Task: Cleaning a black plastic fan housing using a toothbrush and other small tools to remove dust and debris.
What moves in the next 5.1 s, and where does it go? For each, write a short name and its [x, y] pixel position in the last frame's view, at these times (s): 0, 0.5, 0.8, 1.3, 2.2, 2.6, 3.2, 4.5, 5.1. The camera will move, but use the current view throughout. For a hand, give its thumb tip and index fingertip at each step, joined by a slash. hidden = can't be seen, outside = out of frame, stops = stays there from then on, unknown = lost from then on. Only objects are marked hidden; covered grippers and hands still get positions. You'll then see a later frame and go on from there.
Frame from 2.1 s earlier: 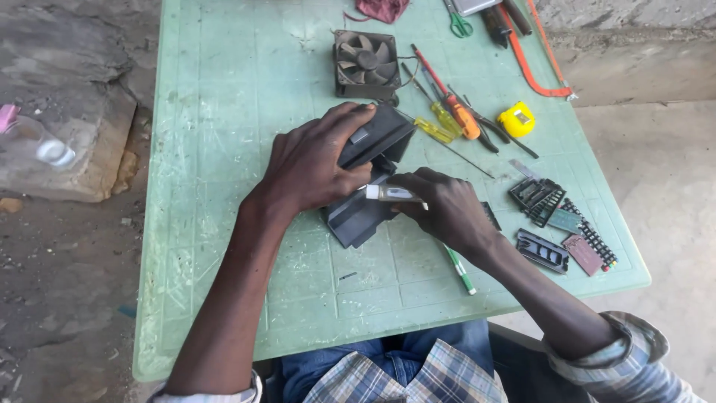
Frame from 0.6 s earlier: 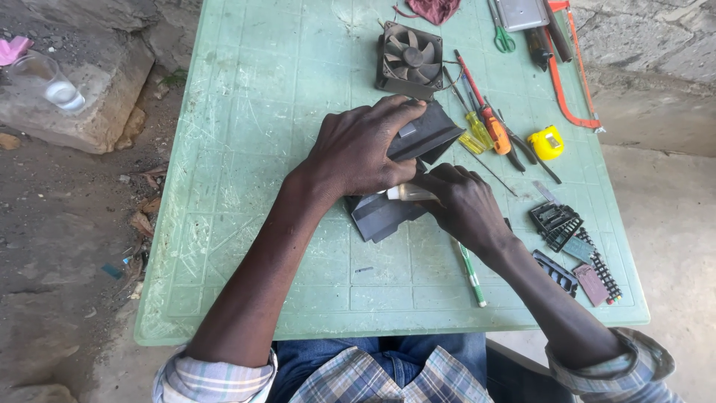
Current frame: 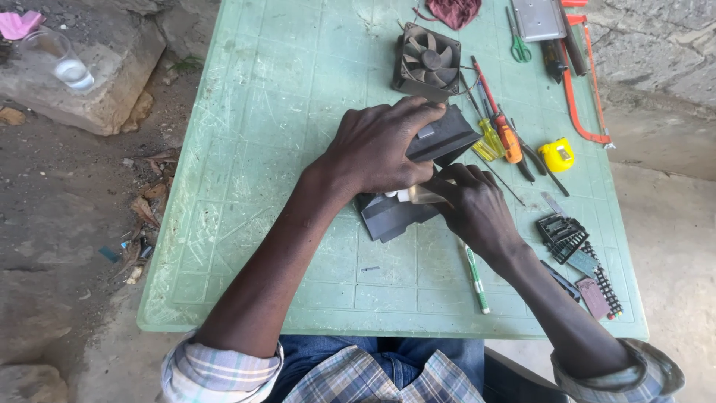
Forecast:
black plastic fan housing: [421, 168] [420, 165] [421, 168] [437, 169] [441, 172] [436, 171] [435, 168] [441, 163] [452, 160]
small clear spray bottle: [425, 196] [433, 194] [456, 202] [557, 177] [571, 111] [571, 111] [571, 111] [571, 111] hidden
green and white toothbrush: [473, 271] [473, 271] [473, 271] [473, 271] [473, 271] [480, 251] [457, 253] [409, 211] [413, 209]
left hand: [423, 168]/[441, 114] [424, 169]/[443, 113] [425, 170]/[445, 116] [437, 171]/[448, 115] [436, 178]/[448, 115] [426, 171]/[447, 110] [429, 169]/[447, 111] [432, 169]/[453, 110] [436, 165]/[458, 106]
right hand: [436, 202]/[423, 182] [436, 201]/[426, 177] [436, 217]/[439, 186] [530, 178]/[540, 172] [557, 131]/[590, 114] [485, 268]/[483, 256] [469, 267]/[458, 254] [423, 236]/[413, 225] [425, 258]/[416, 242]

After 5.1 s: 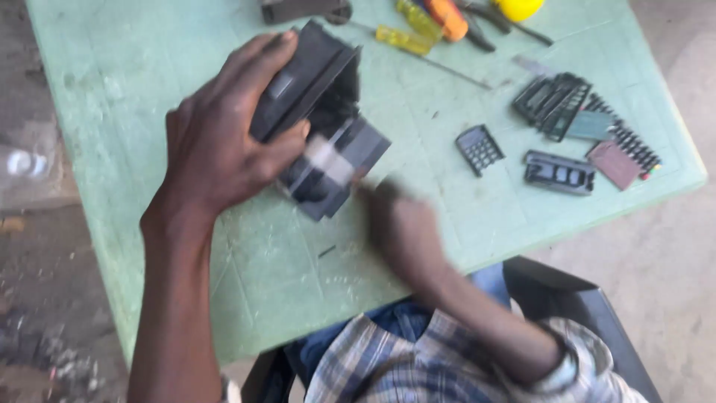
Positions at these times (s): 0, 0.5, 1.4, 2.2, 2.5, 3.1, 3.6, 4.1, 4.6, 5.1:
black plastic fan housing: [320, 118] [324, 127] [318, 133] [316, 132] [317, 137] [316, 133] [318, 128] [310, 136] [315, 135] [309, 125]
green and white toothbrush: [345, 172] [324, 185] [343, 234] [340, 237] [329, 195] [331, 164] [309, 200] [347, 140] [378, 154] [380, 157]
right hand: [378, 222]/[361, 209] [345, 200]/[335, 195] [370, 233]/[379, 252] [376, 239]/[372, 237] [376, 205]/[356, 187] [348, 188]/[332, 181] [341, 219]/[318, 206] [380, 155]/[361, 160] [403, 175]/[383, 167] [414, 173]/[394, 163]

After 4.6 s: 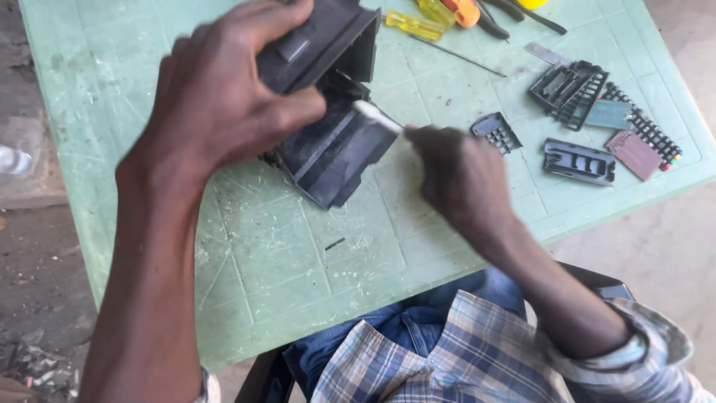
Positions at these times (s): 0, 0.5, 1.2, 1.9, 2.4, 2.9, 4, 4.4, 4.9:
black plastic fan housing: [327, 95] [320, 85] [325, 88] [315, 93] [320, 92] [332, 88] [299, 93] [303, 74] [307, 92]
green and white toothbrush: [392, 124] [395, 129] [398, 143] [357, 113] [355, 114] [319, 183] [352, 134] [337, 129] [323, 152]
left hand: [317, 94]/outside [317, 88]/outside [306, 100]/outside [305, 101]/[307, 0] [304, 97]/outside [303, 100]/outside [290, 179]/[179, 103] [289, 172]/[182, 101] [301, 188]/[199, 143]
right hand: [417, 148]/[396, 140] [428, 147]/[406, 137] [431, 169]/[409, 155] [389, 135]/[372, 142] [380, 156]/[362, 162] [346, 202]/[330, 202] [384, 164]/[365, 139] [375, 160]/[339, 145] [367, 171]/[331, 154]

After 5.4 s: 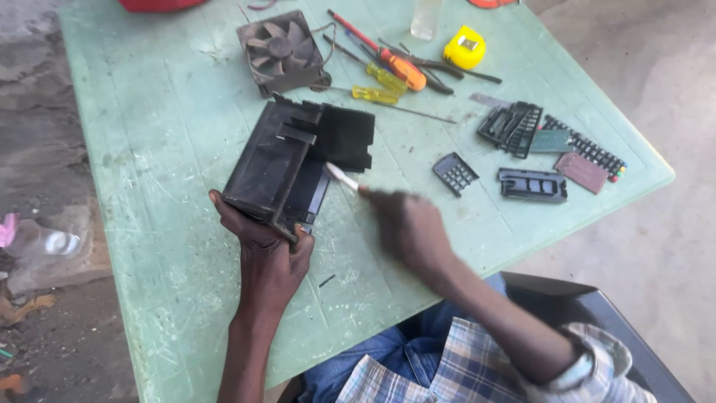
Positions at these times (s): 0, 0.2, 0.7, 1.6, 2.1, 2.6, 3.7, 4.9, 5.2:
black plastic fan housing: [291, 160] [282, 158] [261, 170] [276, 159] stops
small clear spray bottle: [426, 18] [426, 18] [426, 18] [392, 160] [309, 194] [304, 191] [307, 187] stops
green and white toothbrush: [355, 185] [374, 212] [304, 249] stops
right hand: [375, 211]/[359, 201] [398, 226]/[377, 217] [429, 173]/[433, 150] [384, 186]/[391, 155] [331, 199]/[308, 171] [334, 195]/[311, 173] [338, 189]/[317, 170] [340, 189]/[312, 170] [335, 190]/[310, 167]

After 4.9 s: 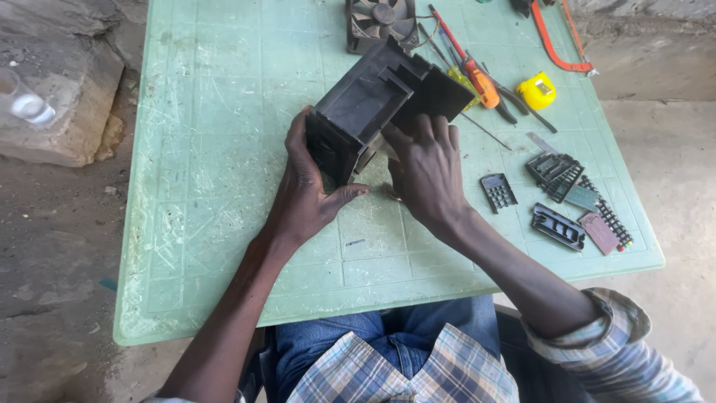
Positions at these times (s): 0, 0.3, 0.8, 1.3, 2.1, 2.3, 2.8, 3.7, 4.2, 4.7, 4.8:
small clear spray bottle: [387, 148] [396, 144] [485, 156] [581, 51] [520, 59] [522, 57] [538, 52] stops
green and white toothbrush: [392, 194] [392, 194] [392, 194] [392, 194] [392, 194] [392, 194] [451, 204] [409, 158] [398, 147] [396, 151] [406, 131]
left hand: [373, 190]/[305, 107] [374, 189]/[305, 107] [377, 189]/[308, 107] [374, 188]/[314, 110] [374, 191]/[312, 112] [374, 192]/[311, 112] [378, 183]/[312, 107] [377, 183]/[322, 107] [374, 180]/[318, 109] [370, 178]/[315, 109] [369, 177]/[312, 109]
right hand: [404, 162]/[388, 134] [402, 161]/[391, 129] [456, 172]/[476, 143] [576, 50]/[592, 31] [515, 58]/[537, 59] [513, 63]/[544, 48] [440, 215]/[446, 198] [399, 170]/[394, 160] [397, 163]/[386, 151] stops

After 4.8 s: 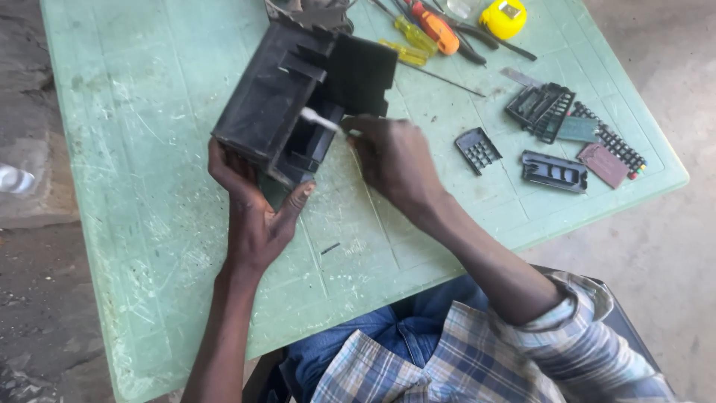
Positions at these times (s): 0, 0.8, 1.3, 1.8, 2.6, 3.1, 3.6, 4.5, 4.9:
black plastic fan housing: [300, 101] [316, 96] [315, 97] [301, 83] [318, 106] [334, 110] [330, 107] stops
green and white toothbrush: [336, 128] [349, 169] [362, 126] [350, 114] [332, 175] [350, 154] [371, 144] [347, 172] [348, 166]
left hand: [316, 186]/[225, 132] [325, 186]/[229, 122] [322, 184]/[223, 122] [316, 169]/[220, 112] [320, 192]/[238, 121] [327, 194]/[249, 119] [321, 191]/[249, 117] [331, 195]/[247, 120] [325, 190]/[248, 117]
right hand: [351, 157]/[336, 138] [374, 184]/[362, 168] [379, 149]/[366, 136] [371, 135]/[357, 118] [355, 186]/[340, 190] [374, 156]/[364, 168] [402, 183]/[386, 182] [378, 200]/[359, 187] [374, 191]/[359, 178]

